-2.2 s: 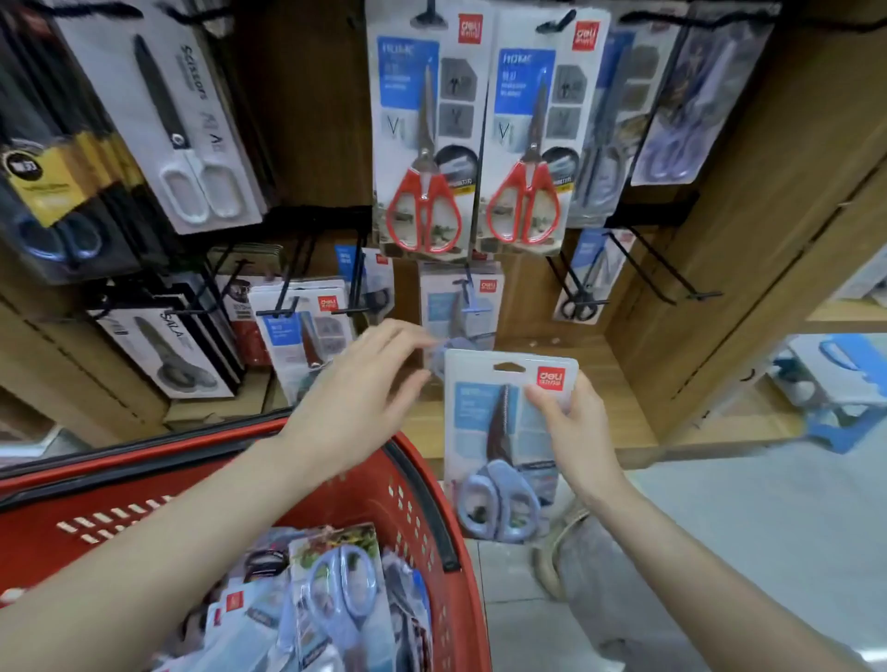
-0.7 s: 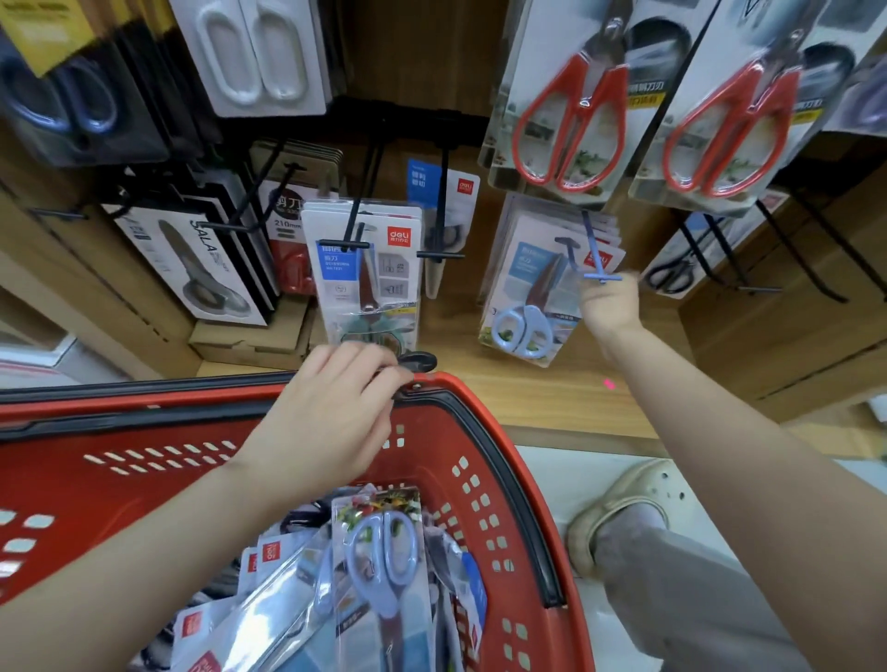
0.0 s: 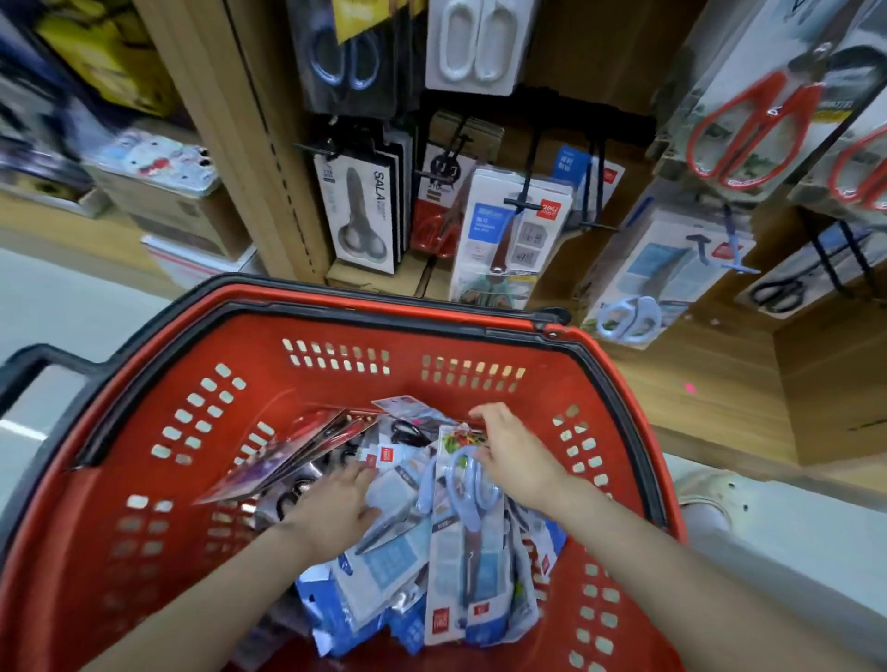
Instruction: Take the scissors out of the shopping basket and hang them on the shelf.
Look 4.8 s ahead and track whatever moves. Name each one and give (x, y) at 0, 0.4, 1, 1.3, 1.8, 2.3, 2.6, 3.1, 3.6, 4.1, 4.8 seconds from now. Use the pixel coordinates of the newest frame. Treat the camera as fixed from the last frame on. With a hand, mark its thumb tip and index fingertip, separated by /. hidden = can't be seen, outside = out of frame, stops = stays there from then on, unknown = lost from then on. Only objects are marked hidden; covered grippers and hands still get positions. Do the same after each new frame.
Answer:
light blue scissors in blister pack: (468, 533) (463, 535) (469, 526) (505, 441) (476, 354) (403, 456) (531, 470) (872, 288) (729, 399) (671, 333) (680, 289)
light blue scissors in blister pack: (391, 533) (385, 542) (374, 538) (341, 509) (385, 496) (369, 570) (422, 535) (551, 319) (591, 307) (569, 310) (552, 348)
left hand: (378, 499)/(380, 457) (389, 500)/(379, 480) (368, 514)/(381, 495) (320, 532)/(351, 473) (371, 475)/(388, 452) (384, 450)/(387, 422) (473, 440)/(481, 407) (500, 269)/(536, 273) (543, 259)/(573, 282) (535, 270)/(561, 296) (551, 290)/(534, 325)
right hand: (471, 442)/(467, 406) (453, 484)/(467, 424) (469, 464)/(473, 425) (553, 389)/(573, 367) (569, 378)/(577, 357) (491, 505)/(525, 460) (557, 369)/(564, 369) outside (770, 356)/(747, 366) (701, 305)/(703, 308) (677, 316)/(691, 319)

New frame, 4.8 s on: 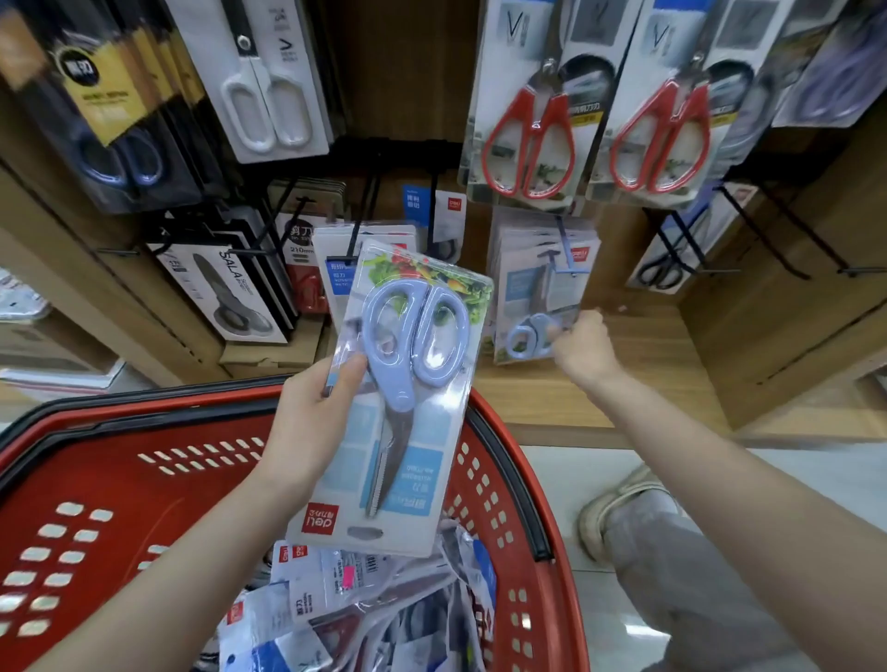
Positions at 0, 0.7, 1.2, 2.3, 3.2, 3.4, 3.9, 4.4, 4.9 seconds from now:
light blue scissors in blister pack: (541, 298) (618, 306) (618, 306) hidden hidden hidden hidden hidden hidden
light blue scissors in blister pack: (396, 399) (444, 432) (539, 399) (558, 362) (541, 303) stops
black-handled scissors in plastic pouch: (374, 571) (374, 571) (374, 571) (374, 571) (374, 571) (374, 571) (374, 571) (361, 556) (358, 502)
red-handled scissors in plastic pouch: hidden hidden hidden hidden hidden hidden (275, 567) (275, 567) (296, 590)
left hand: (372, 342)/(381, 377) (370, 532)/(350, 498) (417, 367)/(424, 351) (414, 307)/(435, 269) (414, 305)/(435, 260) (391, 354)/(405, 330) (260, 585)/(266, 564) (278, 614)/(282, 563) (275, 576)/(248, 587)
right hand: (552, 322)/(570, 320) (547, 347)/(573, 358) (646, 417)/(647, 447) (584, 286)/(584, 286) (575, 284)/(602, 274) (551, 329)/(558, 307) (372, 514)/(362, 483) (347, 593)/(365, 510) (345, 505)/(369, 475)

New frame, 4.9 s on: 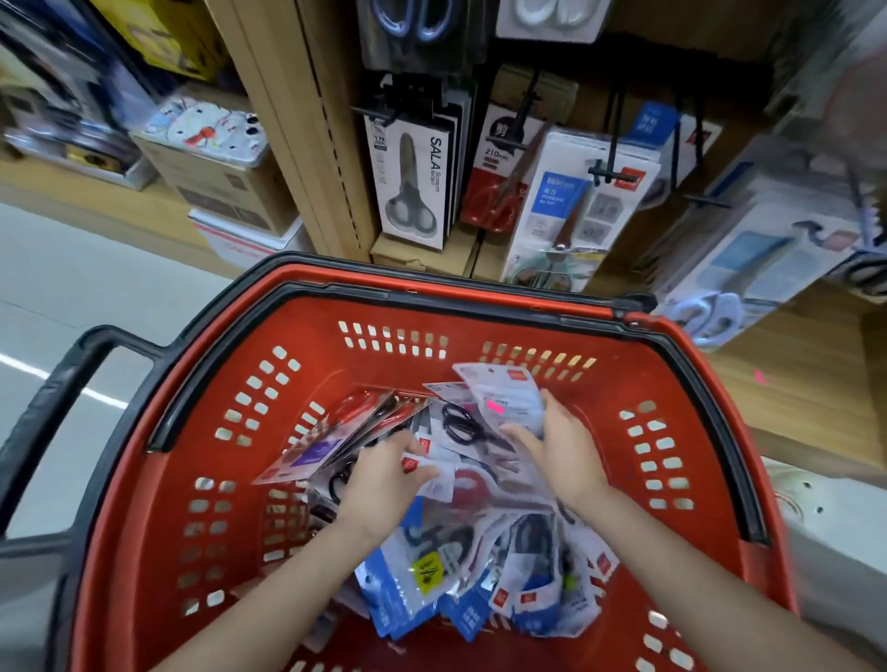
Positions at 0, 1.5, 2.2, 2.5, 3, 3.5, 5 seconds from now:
black-handled scissors in plastic pouch: (516, 423) (592, 466) (570, 454) (528, 457) (592, 485) outside (645, 229)
red-handled scissors in plastic pouch: (457, 481) (524, 508) (509, 446) (462, 375) (522, 361) (541, 394) (515, 344)
left hand: (435, 463)/(420, 466) (510, 453)/(499, 388) (503, 416)/(519, 393) (542, 412)/(553, 388) (585, 425)/(593, 393) (542, 319)/(572, 336) (507, 292)/(525, 314)
right hand: (504, 422)/(525, 400) (554, 489)/(546, 469) (563, 448)/(570, 379) (531, 457)/(537, 379) (596, 450)/(619, 414) outside (674, 193)/(674, 190)

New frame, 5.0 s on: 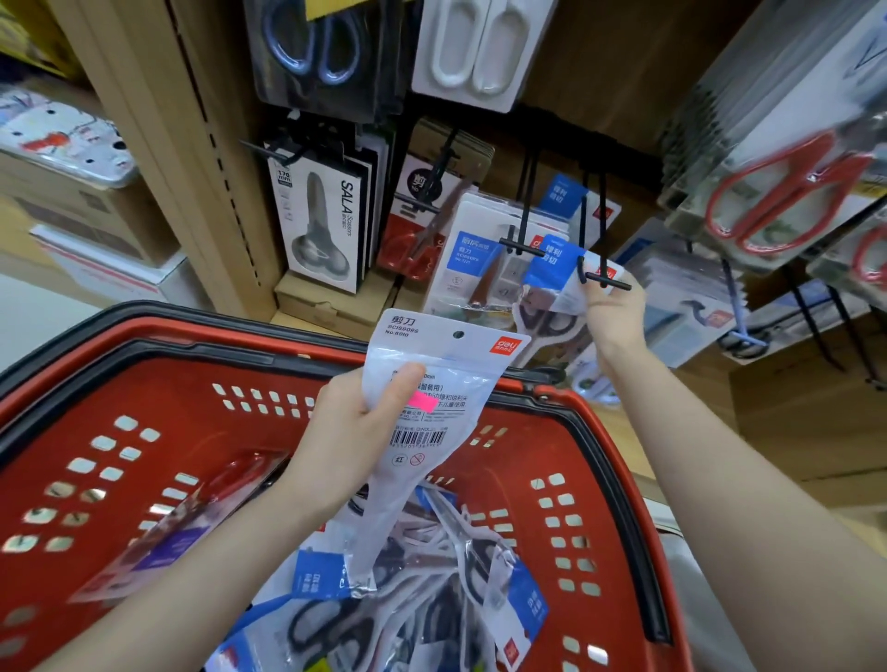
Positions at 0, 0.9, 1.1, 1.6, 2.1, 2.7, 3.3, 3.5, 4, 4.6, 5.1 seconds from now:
black-handled scissors in plastic pouch: (554, 298) (565, 256) (565, 256) (565, 256) (565, 256) (565, 256) (565, 256) (565, 256) (565, 256) (565, 256) hidden
red-handled scissors in plastic pouch: (419, 423) (470, 416) (531, 423) (781, 383) (658, 465) outside (569, 337) (567, 323) (561, 332) (558, 320) (561, 288)
left hand: (411, 366)/(431, 389) (476, 356)/(500, 372) (547, 357)/(559, 377) outside/(848, 282) (662, 356)/(733, 316) (575, 274)/(596, 242) (481, 285)/(523, 237) (472, 290)/(513, 240) (483, 298)/(513, 267) (524, 281)/(521, 284) (503, 279)/(526, 237)
right hand: (581, 265)/(581, 261) (608, 295)/(621, 274) (672, 328)/(641, 310) (872, 301)/(763, 381) (778, 364)/(744, 307) outside (591, 303)/(586, 313) (587, 289)/(588, 287) (583, 291)/(580, 305) (583, 281)/(582, 279) (589, 242)/(598, 248)

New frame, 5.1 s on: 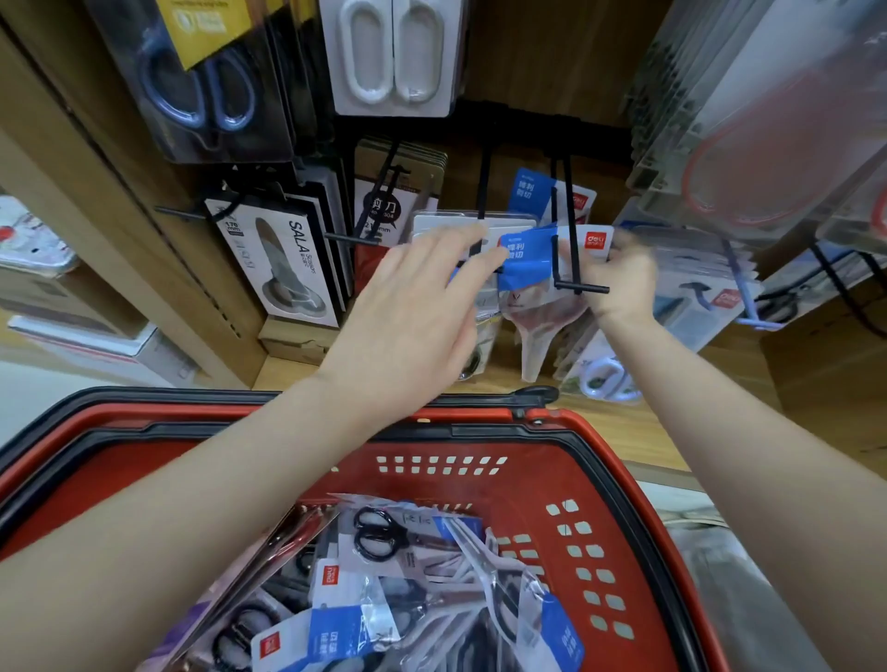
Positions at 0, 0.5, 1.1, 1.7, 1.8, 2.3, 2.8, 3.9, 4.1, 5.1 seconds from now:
red-handled scissors in plastic pouch: (545, 291) (531, 275) stops
gray-handled scissors in plastic pouch: (399, 607) (399, 607) (399, 607) (383, 615) (376, 625) (333, 609) outside (271, 652) (269, 668) (425, 627)
small black scissors on card: (406, 536) (406, 536) (406, 536) (406, 536) (406, 536) (406, 536) (404, 542) (354, 653) outside outside
left hand: (459, 306)/(479, 253) (453, 345)/(477, 275) (339, 617)/(339, 559) (320, 601)/(310, 628) (306, 596)/(298, 625) (307, 568)/(320, 547) (184, 596)/(198, 568) (290, 616)/(327, 618) outside/(321, 653) (465, 626)/(427, 633)
right hand: (565, 237)/(578, 240) (589, 249)/(609, 245) (425, 570)/(417, 535) (398, 645)/(421, 583) (387, 659)/(420, 631) (342, 659)/(331, 625) (362, 614)/(395, 525) outside/(333, 626) outside (566, 665)/(552, 620)

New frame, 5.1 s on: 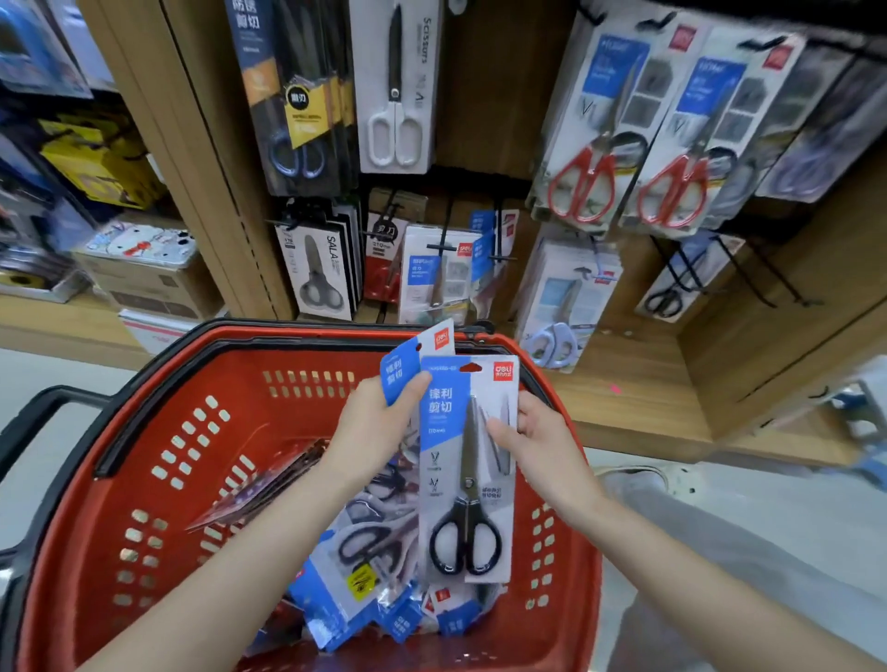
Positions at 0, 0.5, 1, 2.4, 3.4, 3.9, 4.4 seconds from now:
gray-handled scissors in plastic pouch: (413, 388) (503, 374) (664, 307) (687, 315) (623, 316) (539, 279) (491, 294)
small black scissors on card: (467, 468) (561, 419) (756, 380) (710, 304) (707, 288) stops
left hand: (430, 366)/(414, 408) (517, 357)/(507, 385) (683, 268)/(667, 271) (695, 296)/(698, 293) (607, 290)/(607, 298) (479, 239)/(487, 215) (448, 276)/(458, 241)
right hand: (484, 418)/(478, 401) (595, 368)/(582, 349) (813, 328)/(795, 340) (756, 294)/(748, 293) (631, 287)/(630, 284) (556, 249)/(552, 245) (507, 266)/(504, 264)

